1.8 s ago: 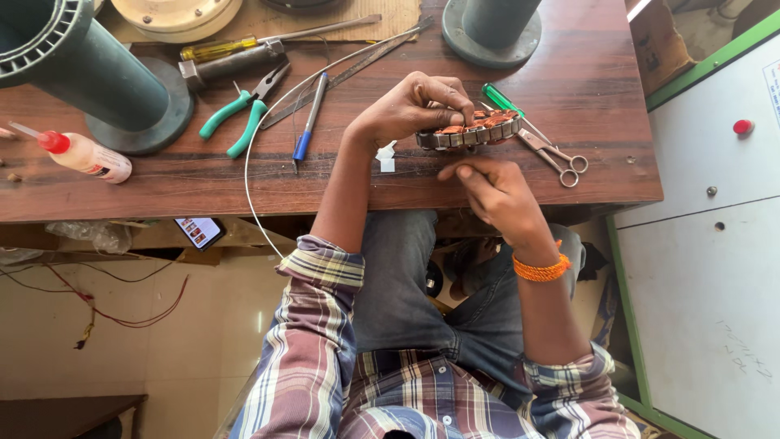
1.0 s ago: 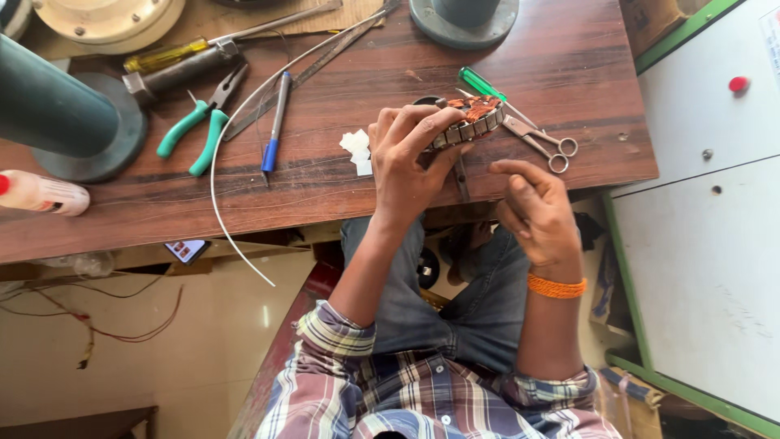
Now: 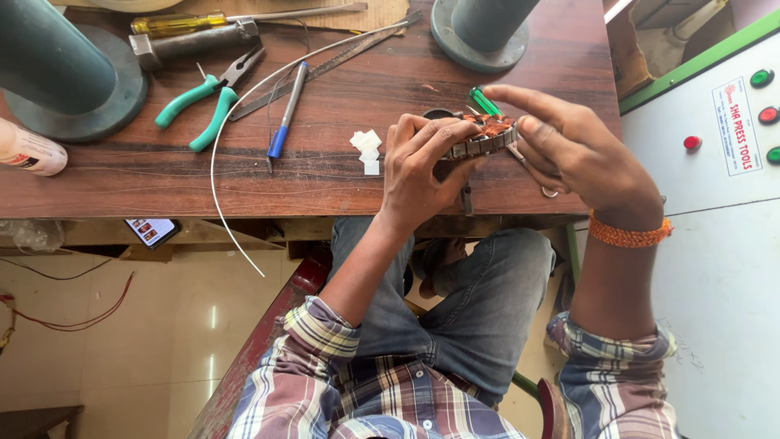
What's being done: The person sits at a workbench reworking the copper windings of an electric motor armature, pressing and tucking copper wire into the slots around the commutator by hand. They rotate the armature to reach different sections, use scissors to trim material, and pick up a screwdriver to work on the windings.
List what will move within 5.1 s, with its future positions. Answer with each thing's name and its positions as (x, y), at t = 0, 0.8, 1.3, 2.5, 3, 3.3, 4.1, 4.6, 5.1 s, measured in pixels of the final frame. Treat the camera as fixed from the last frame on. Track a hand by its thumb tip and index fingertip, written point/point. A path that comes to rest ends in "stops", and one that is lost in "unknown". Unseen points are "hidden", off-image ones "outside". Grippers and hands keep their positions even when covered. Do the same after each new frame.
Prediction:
copper-wound motor armature: (467, 137) (464, 137) (467, 138) (478, 143) (481, 138) (487, 137) (464, 133) (461, 133) (453, 134)
left hand: (483, 157)/(474, 121) (453, 131)/(465, 118) (460, 133)/(471, 118) (474, 164)/(481, 129) (466, 157)/(476, 118) (470, 156)/(483, 123) (464, 155)/(464, 123) (470, 119)/(459, 93) (458, 125)/(472, 116)
right hand: (523, 124)/(489, 95) (499, 169)/(500, 139) (494, 181)/(485, 163) (529, 190)/(530, 178) (476, 175)/(473, 172) (502, 176)/(493, 176) (514, 124)/(514, 122) (483, 84)/(499, 80) (476, 92)/(493, 89)

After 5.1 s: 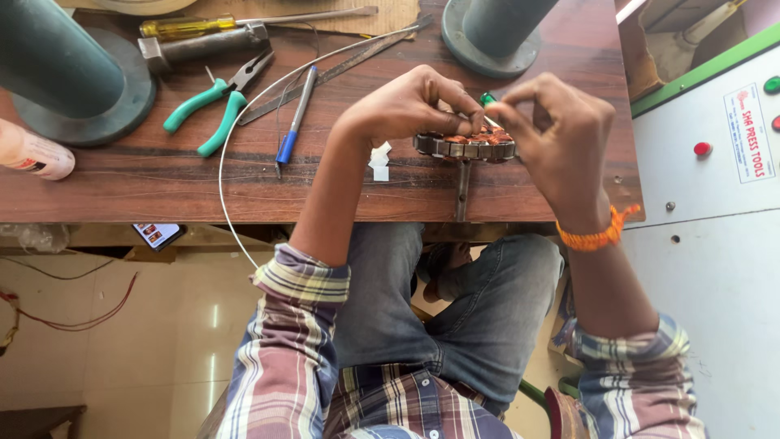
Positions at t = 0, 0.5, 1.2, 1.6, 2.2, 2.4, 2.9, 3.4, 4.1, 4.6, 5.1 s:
left hand: (471, 132)/(485, 123) (469, 142)/(478, 137) (488, 166)/(489, 129) (488, 167)/(484, 132) (502, 125)/(505, 108) (476, 143)/(490, 129) (474, 145)/(489, 136) (475, 147)/(487, 130) (486, 169)/(486, 135) (497, 139)/(488, 104) (486, 141)/(501, 128)
right hand: (491, 100)/(509, 98) (452, 171)/(458, 174) (538, 170)/(544, 168) (516, 124)/(522, 121) (501, 100)/(515, 101) (492, 129)/(504, 129) (470, 156)/(482, 150) (482, 179)/(485, 179) (526, 134)/(539, 138) (504, 112)/(513, 109) (485, 142)/(499, 137)

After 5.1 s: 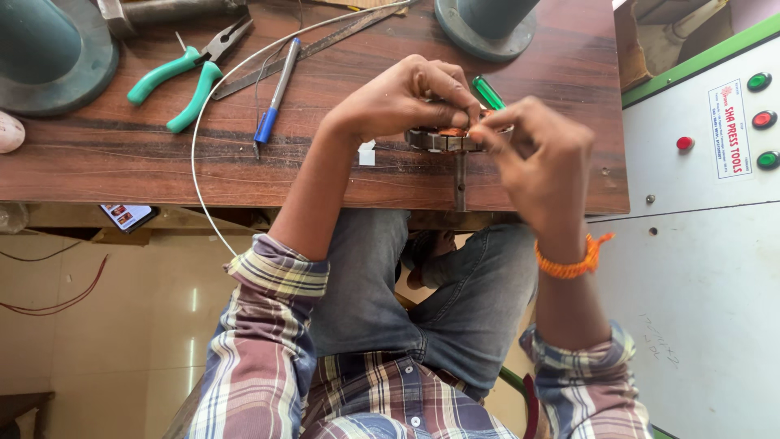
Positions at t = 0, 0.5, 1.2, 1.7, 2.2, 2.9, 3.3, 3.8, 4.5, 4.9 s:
copper-wound motor armature: (457, 134) (471, 133) (470, 132) (464, 127) (457, 135) (470, 130) (474, 132) (470, 132) stops
left hand: (478, 125)/(494, 112) (478, 127)/(487, 106) (478, 157)/(479, 121) (481, 109)/(473, 84) (464, 129)/(478, 121) (487, 177)/(497, 123) (477, 157)/(482, 122) (485, 155)/(485, 118) (485, 117)/(495, 110) (465, 128)/(481, 118)
right hand: (477, 126)/(491, 121) (470, 172)/(475, 176) (529, 122)/(541, 124) (488, 83)/(500, 80) (472, 139)/(485, 138) (487, 179)/(489, 184) (526, 150)/(539, 153) (505, 99)/(513, 104) (492, 99)/(505, 96) (463, 158)/(472, 157)

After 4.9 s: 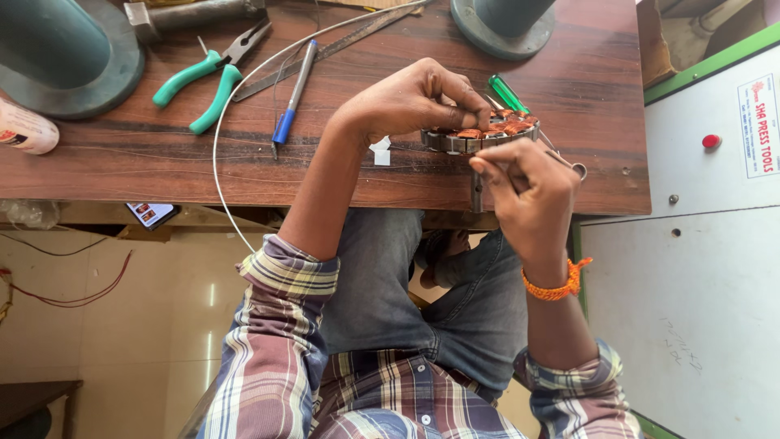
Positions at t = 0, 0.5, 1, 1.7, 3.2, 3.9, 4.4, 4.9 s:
left hand: (481, 128)/(498, 118) (500, 166)/(516, 123) (492, 158)/(492, 124) (516, 112)/(519, 100) (502, 158)/(497, 123) (504, 128)/(513, 117) (483, 128)/(498, 113) (502, 127)/(495, 119)
right hand: (479, 158)/(488, 157) (502, 184)/(503, 179) (538, 126)/(546, 124) (507, 82)/(525, 82) (535, 115)/(547, 117) (507, 98)/(525, 99) (495, 158)/(504, 155) (495, 168)/(494, 161)

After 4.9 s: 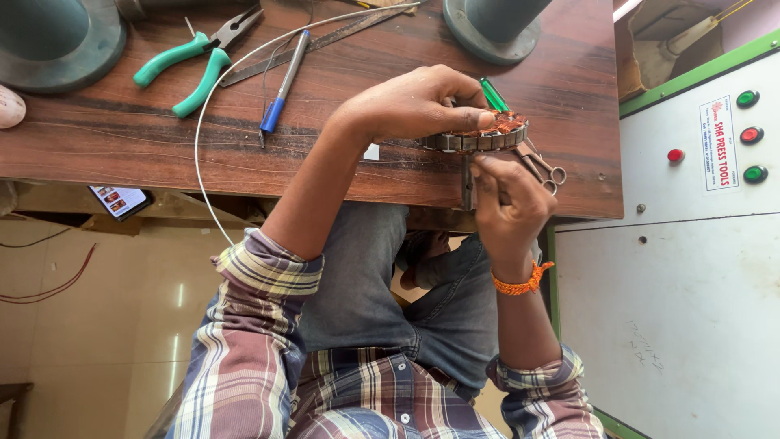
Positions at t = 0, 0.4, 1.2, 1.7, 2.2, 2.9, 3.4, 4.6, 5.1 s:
copper-wound motor armature: (473, 132) (481, 130) (478, 131) (482, 127) (476, 132) (498, 127) (495, 131) (488, 123) (485, 123)
left hand: (492, 125)/(485, 118) (486, 166)/(485, 122) (492, 158)/(496, 124) (505, 125)/(496, 99) (479, 132)/(488, 127) (493, 162)/(501, 124) (492, 157)/(501, 125) (481, 158)/(485, 123) (472, 161)/(485, 124)
right hand: (483, 166)/(482, 159) (491, 178)/(487, 173) (525, 111)/(523, 105) (516, 96)/(523, 91) (491, 142)/(504, 136) (482, 171)/(484, 173) (487, 172)/(489, 162) (485, 177)/(487, 158) (484, 181)/(487, 164)

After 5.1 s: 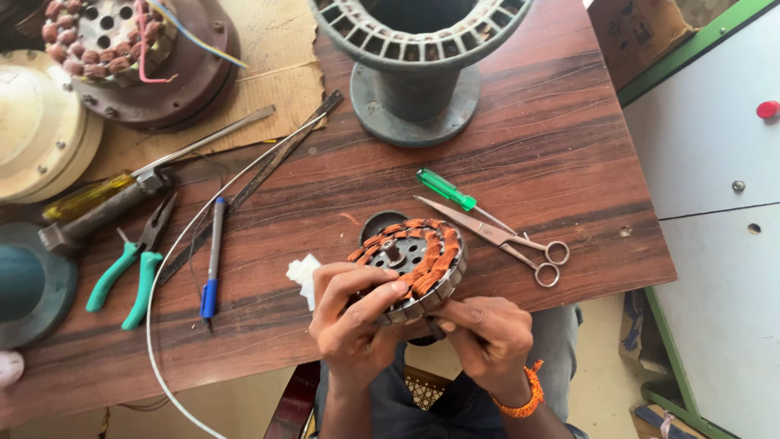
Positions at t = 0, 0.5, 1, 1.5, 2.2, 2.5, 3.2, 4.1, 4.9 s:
copper-wound motor armature: (408, 266) (392, 282) (385, 287) (382, 291) (386, 291) (383, 313) (389, 299) (388, 291) (391, 298)
left hand: (409, 309)/(399, 281) (406, 312)/(390, 289) (406, 315)/(387, 293) (402, 290)/(389, 256) (380, 293)/(399, 275) (410, 345)/(396, 306) (420, 322)/(396, 300) (386, 293)/(398, 278) (421, 322)/(392, 294)
right hand: (442, 312)/(436, 298) (475, 292)/(480, 295) (432, 274)/(443, 271) (393, 247)/(412, 244) (417, 316)/(426, 327) (454, 308)/(458, 313) (431, 271)/(431, 266) (402, 322)/(415, 317) (483, 306)/(483, 307)

